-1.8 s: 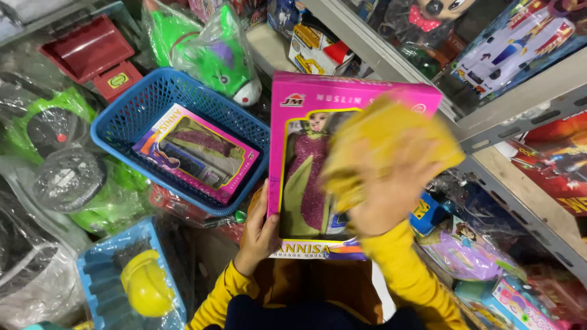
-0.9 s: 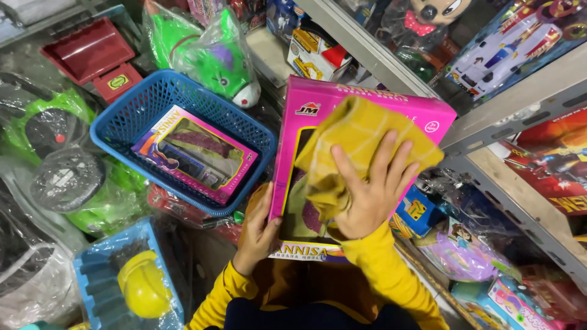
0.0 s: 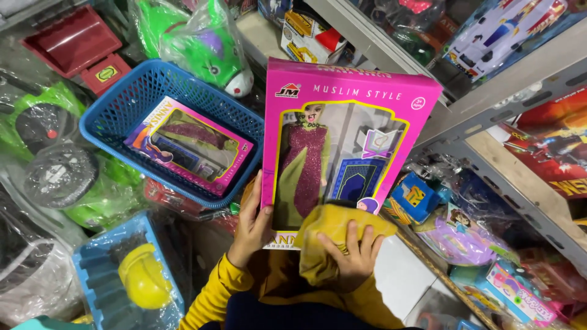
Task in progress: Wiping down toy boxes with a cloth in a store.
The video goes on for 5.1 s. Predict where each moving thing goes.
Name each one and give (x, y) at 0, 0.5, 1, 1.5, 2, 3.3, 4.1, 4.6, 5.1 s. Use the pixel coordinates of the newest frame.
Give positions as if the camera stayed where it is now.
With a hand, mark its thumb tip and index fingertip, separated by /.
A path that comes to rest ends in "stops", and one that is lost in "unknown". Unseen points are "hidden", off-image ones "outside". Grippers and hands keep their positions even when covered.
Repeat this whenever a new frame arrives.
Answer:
large pink doll box: (338, 156) (331, 151) (343, 158) (340, 161) (340, 158) (346, 164) (344, 156) (339, 154) (344, 158)
yellow checked cloth: (339, 238) (306, 231) (284, 191) (416, 90) (371, 193) (340, 141) (332, 242) (296, 246) (343, 169)
left hand: (270, 205)/(261, 172) (266, 202)/(258, 171) (280, 210)/(273, 179) (273, 210)/(266, 178) (272, 208)/(265, 178) (274, 209)/(268, 179) (272, 207)/(265, 174) (268, 204)/(263, 171) (275, 209)/(269, 176)
right hand: (320, 245)/(312, 235) (285, 254)/(281, 229) (290, 209)/(275, 186) (332, 142)/(363, 96) (333, 219)/(340, 187) (300, 183)/(288, 153) (324, 250)/(311, 239) (288, 254)/(275, 240) (319, 199)/(308, 173)

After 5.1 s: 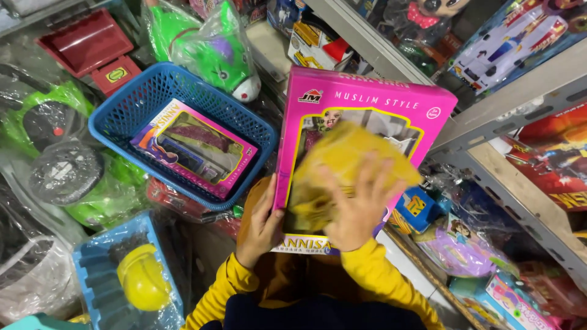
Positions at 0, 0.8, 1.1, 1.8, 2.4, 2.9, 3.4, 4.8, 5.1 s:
yellow checked cloth: (350, 172) (356, 180) (360, 210) (307, 249) (336, 186) (339, 119) (359, 164) (337, 131) (425, 98)
right hand: (326, 201)/(316, 174) (331, 206)/(334, 173) (338, 227)/(338, 205) (291, 255)/(284, 241) (323, 206)/(315, 180) (317, 148)/(307, 120) (352, 189)/(329, 159) (304, 158)/(306, 129) (349, 149)/(389, 94)

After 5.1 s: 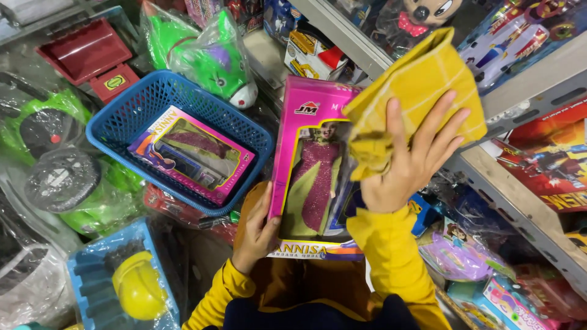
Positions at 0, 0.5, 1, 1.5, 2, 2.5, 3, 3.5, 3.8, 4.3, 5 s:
large pink doll box: (346, 169) (342, 168) (344, 166) (339, 164) (343, 168) (346, 167) (344, 170) (339, 170) (354, 166) (394, 168) (340, 166)
yellow checked cloth: (415, 103) (332, 217) (324, 245) (317, 245) (311, 208) (360, 122) (334, 201) (378, 242) (424, 240) (438, 262) (354, 262)
left hand: (278, 217)/(272, 186) (275, 214)/(271, 183) (274, 213)/(269, 181) (275, 211)/(267, 179) (281, 216)/(279, 189) (277, 214)/(271, 182) (276, 216)/(270, 185) (275, 217)/(268, 183) (279, 201)/(277, 177) (376, 260)/(327, 183) (323, 265)/(322, 208)
right hand: (344, 151)/(381, 99) (320, 233)/(306, 217) (311, 258)/(323, 234) (296, 259)/(289, 242) (304, 226)/(288, 208) (313, 153)/(337, 114) (328, 219)/(314, 198) (371, 239)/(384, 217) (408, 247)/(410, 222) (383, 263)/(391, 239) (349, 251)/(348, 241)

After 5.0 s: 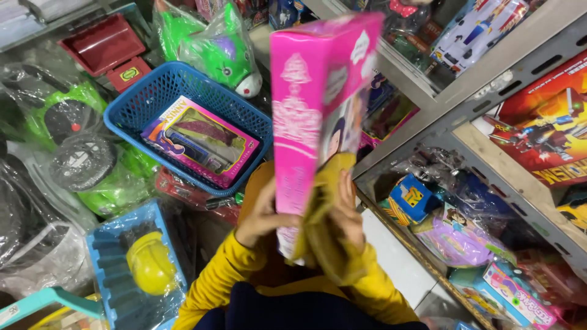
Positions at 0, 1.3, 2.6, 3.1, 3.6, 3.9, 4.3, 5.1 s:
large pink doll box: (316, 133) (316, 146) (316, 152) (307, 149) stops
yellow checked cloth: (330, 225) (334, 165) (257, 134) (342, 111) (302, 209) (315, 205) (346, 138) (301, 81)
left hand: (298, 224)/(301, 174) (267, 175)/(254, 134) (254, 197)/(257, 171) (258, 191)/(249, 141) (251, 181)/(251, 142) (252, 181)/(251, 140) (253, 182)/(252, 140) (249, 175)/(255, 147)
right hand: (326, 215)/(324, 204) (317, 192)/(314, 160) (265, 167)/(220, 141) (312, 143)/(314, 108) (296, 230)/(281, 208) (304, 224)/(295, 201) (322, 159)/(322, 134) (282, 135)/(264, 87)

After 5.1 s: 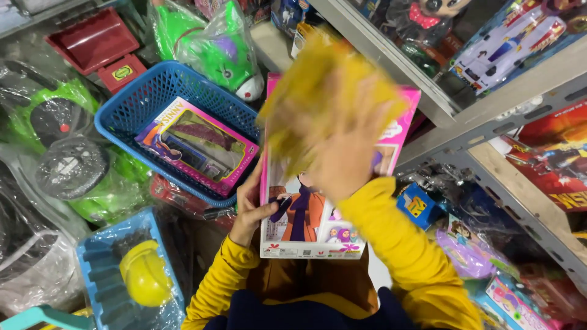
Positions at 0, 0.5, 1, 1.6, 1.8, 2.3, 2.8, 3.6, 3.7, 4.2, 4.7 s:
large pink doll box: (330, 168) (323, 170) (332, 173) (331, 181) (329, 181) (333, 181) (330, 180) (333, 179) (337, 180) (330, 178) (331, 180)
yellow checked cloth: (328, 103) (315, 179) (345, 219) (387, 169) (342, 184) (354, 102) (331, 202) (368, 203) (329, 222) (395, 124) (286, 181)
left hand: (263, 197)/(268, 163) (267, 209)/(260, 160) (270, 207)/(266, 156) (272, 217)/(267, 168) (273, 216)/(268, 169) (277, 220)/(271, 172) (272, 220)/(268, 165) (271, 215)/(270, 166) (272, 217)/(271, 168) (269, 216)/(267, 167) (252, 186)/(263, 165)
right hand: (304, 160)/(287, 109) (307, 203)/(286, 177) (318, 240)/(322, 219) (357, 195)/(367, 160) (332, 207)/(316, 183) (310, 151)/(307, 118) (305, 235)/(292, 208) (336, 229)/(346, 199) (328, 235)/(317, 221) (358, 160)/(368, 122) (304, 218)/(259, 196)

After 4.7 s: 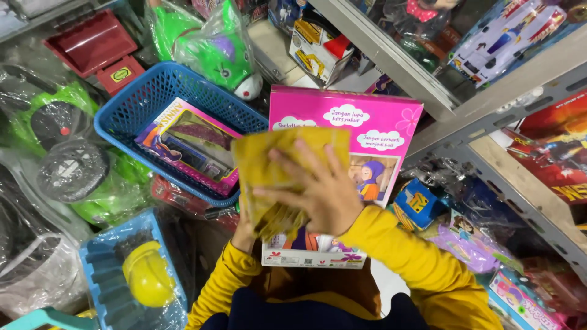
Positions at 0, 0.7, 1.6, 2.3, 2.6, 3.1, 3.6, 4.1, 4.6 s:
yellow checked cloth: (286, 179) (318, 225) (358, 165) (299, 152) (316, 194) (334, 215) (284, 261) (318, 251) (313, 252)
left hand: (252, 184)/(263, 163) (267, 208)/(264, 160) (270, 215)/(269, 163) (271, 212)/(269, 168) (268, 217)/(266, 166) (268, 210)/(266, 163) (272, 212)/(270, 163) (269, 207)/(264, 160) (270, 206)/(266, 160)
right hand: (304, 215)/(259, 193) (316, 246)/(303, 225) (330, 190)/(319, 162) (295, 182)/(288, 134) (310, 241)/(282, 207) (303, 246)/(310, 214) (267, 278)/(256, 260) (291, 274)/(295, 247) (295, 256)/(284, 247)

